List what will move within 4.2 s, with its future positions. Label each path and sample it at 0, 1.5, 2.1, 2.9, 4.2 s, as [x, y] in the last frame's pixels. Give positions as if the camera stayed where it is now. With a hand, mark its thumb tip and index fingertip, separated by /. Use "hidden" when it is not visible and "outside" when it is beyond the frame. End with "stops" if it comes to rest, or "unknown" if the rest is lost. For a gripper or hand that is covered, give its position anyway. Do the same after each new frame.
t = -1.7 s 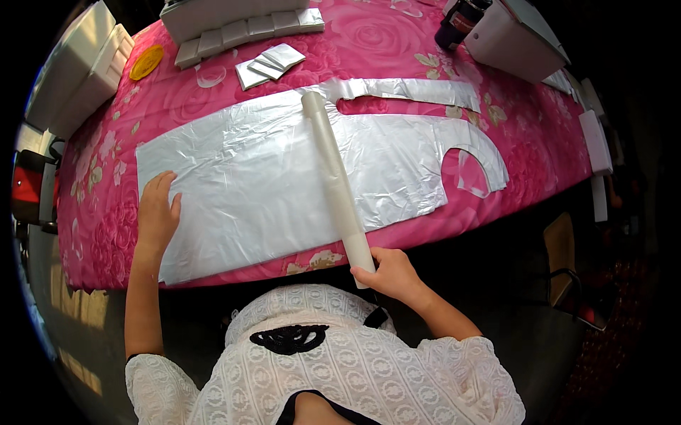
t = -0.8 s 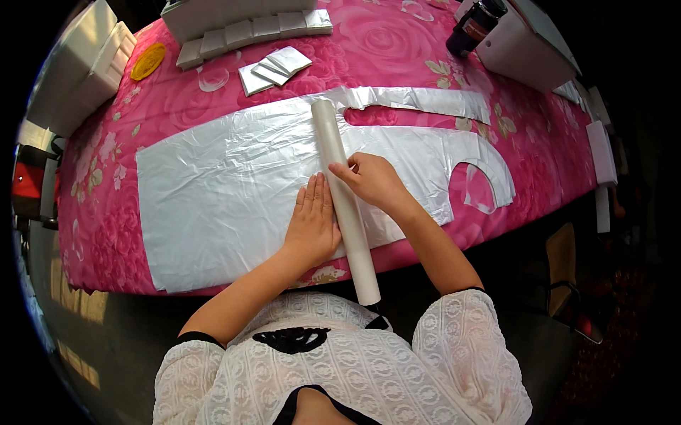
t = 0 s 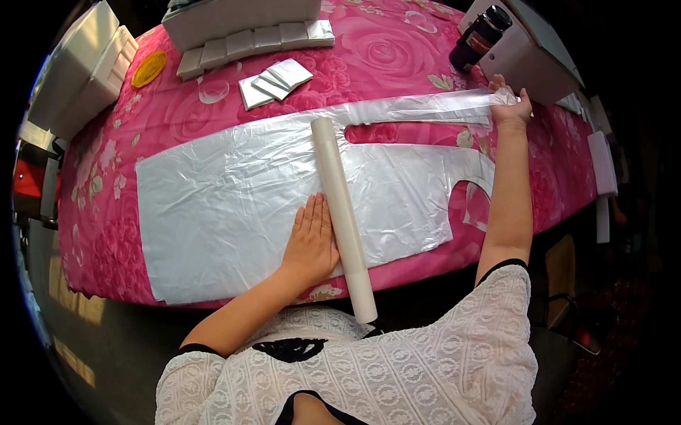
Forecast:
white plastic tube: [342, 215] [358, 212] [345, 208] [251, 230] [183, 239]
thin white plastic apron: [317, 194] [308, 198] [309, 201] [247, 212] [178, 213]
left hand: [333, 242]/[324, 202] [353, 240]/[341, 199] [294, 122]/[303, 121] [178, 250]/[194, 245] [197, 314]/[201, 309]
right hand: [520, 89]/[504, 82] [310, 252]/[292, 221] [349, 263]/[336, 236] [225, 287]/[211, 271] [166, 272]/[152, 253]

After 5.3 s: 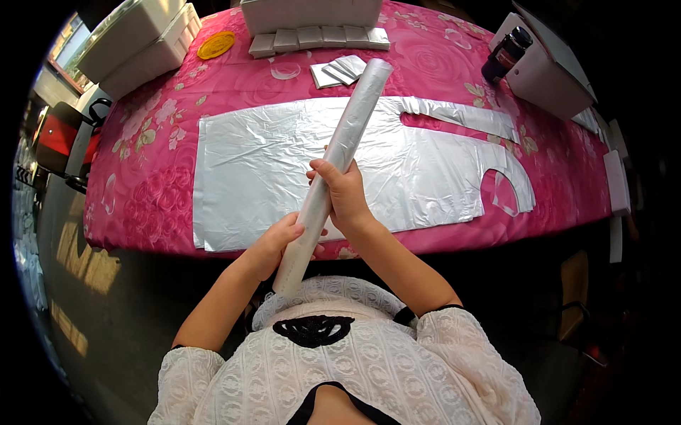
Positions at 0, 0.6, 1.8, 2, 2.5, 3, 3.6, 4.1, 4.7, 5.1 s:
white plastic tube: [332, 173] [300, 237] [277, 275] [277, 282] [334, 203] [345, 192] [400, 161] [363, 199] [341, 121] [342, 119]
thin white plastic apron: [343, 147] [324, 204] [397, 170] [396, 168] [341, 171] [346, 163] [348, 175] [346, 183] [344, 184] [345, 188]
left hand: [303, 220]/[318, 225] [276, 267]/[282, 274] [248, 305]/[255, 307] [235, 306]/[240, 301] [311, 210]/[309, 184] [341, 267]/[346, 217] [350, 273]/[356, 224] [347, 262]/[362, 233] [340, 264]/[357, 246] [336, 264]/[350, 253]
right hand: [315, 161]/[326, 150] [392, 138]/[389, 133] [444, 119]/[445, 125] [443, 118]/[443, 124] [363, 106]/[365, 110] [366, 105]/[369, 102] [413, 184]/[414, 156] [392, 209]/[376, 185] [364, 151]/[349, 126] [367, 241]/[344, 220]

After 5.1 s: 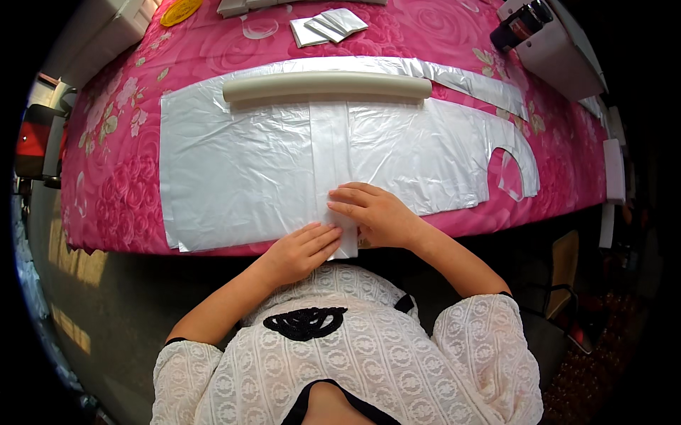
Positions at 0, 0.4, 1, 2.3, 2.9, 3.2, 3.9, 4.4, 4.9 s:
thin white plastic apron: [332, 167] [331, 164] [335, 152] [330, 143] [331, 143] [334, 170] [338, 168] [338, 164] [340, 159]
left hand: [324, 254]/[339, 242] [322, 242]/[339, 224] [319, 185]/[320, 161] [334, 200]/[330, 163] [319, 185]/[321, 178] [327, 218]/[331, 214] [313, 204]/[321, 174] [339, 168]/[336, 124] [339, 167]/[337, 122]
right hand: [358, 226]/[332, 205] [352, 207]/[335, 187] [352, 167]/[345, 164] [346, 168]/[337, 138] [354, 153]/[337, 140] [359, 194]/[342, 183] [382, 188]/[370, 172] [334, 238]/[326, 192] [336, 243]/[333, 196]

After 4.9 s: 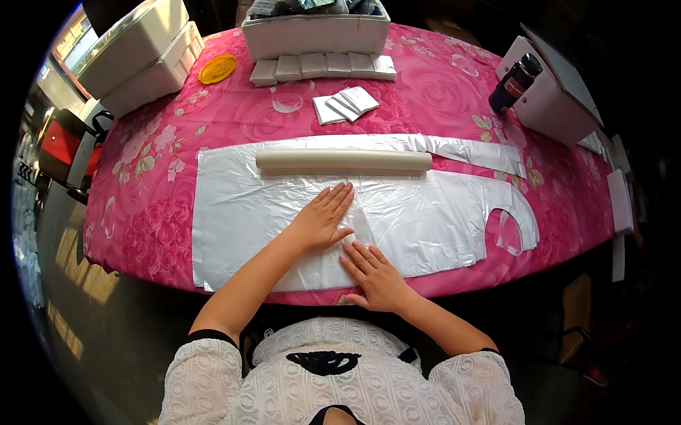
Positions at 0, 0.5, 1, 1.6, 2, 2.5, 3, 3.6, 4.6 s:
thin white plastic apron: [352, 225] [351, 235] [354, 230] [358, 238] [357, 238] [358, 238] [357, 229] [358, 242] [353, 225]
left hand: [352, 232]/[351, 192] [349, 281]/[353, 272] [353, 283]/[356, 278] [344, 295]/[350, 287] [344, 288]/[348, 283] [341, 268]/[354, 256] [338, 260]/[354, 239] [341, 263]/[354, 251] [342, 231]/[323, 198]
right hand: [346, 298]/[346, 257] [373, 275]/[363, 243] [363, 267]/[360, 236] [373, 267]/[362, 252] [375, 263]/[359, 249] [374, 256]/[359, 250] [377, 251]/[368, 243] [376, 251]/[371, 246] [367, 224]/[371, 231]

